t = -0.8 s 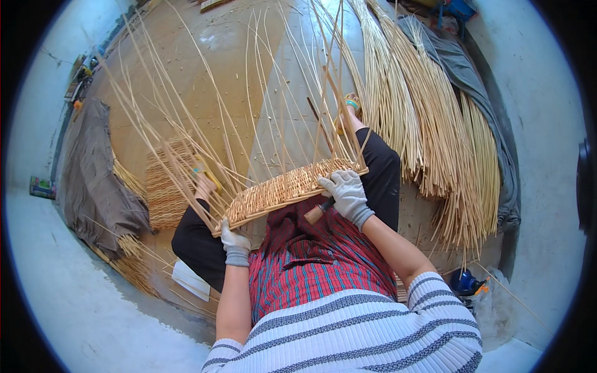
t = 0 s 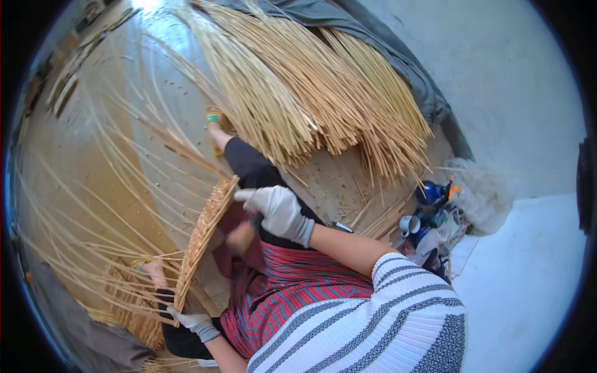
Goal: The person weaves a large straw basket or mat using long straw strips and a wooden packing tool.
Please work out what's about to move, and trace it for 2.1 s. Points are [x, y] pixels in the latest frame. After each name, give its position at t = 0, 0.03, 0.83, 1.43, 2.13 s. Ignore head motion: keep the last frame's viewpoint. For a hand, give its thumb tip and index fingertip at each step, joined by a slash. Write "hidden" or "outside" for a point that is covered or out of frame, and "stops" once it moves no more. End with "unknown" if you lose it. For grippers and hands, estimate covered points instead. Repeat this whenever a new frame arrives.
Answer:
woven straw basket with long loose strips: [203, 235] [204, 234] [177, 245] [185, 243] [190, 235]
wooden packing tool: [243, 234] [257, 212] [315, 227] stops
left hand: [165, 306]/[175, 287] [164, 306]/[176, 288] [148, 238]/[159, 236] [129, 237]/[139, 231] [142, 270]/[149, 260]
right hand: [260, 208]/[244, 195] [274, 201]/[256, 185] [319, 221]/[319, 219] [360, 173]/[377, 158] [378, 154]/[382, 145]

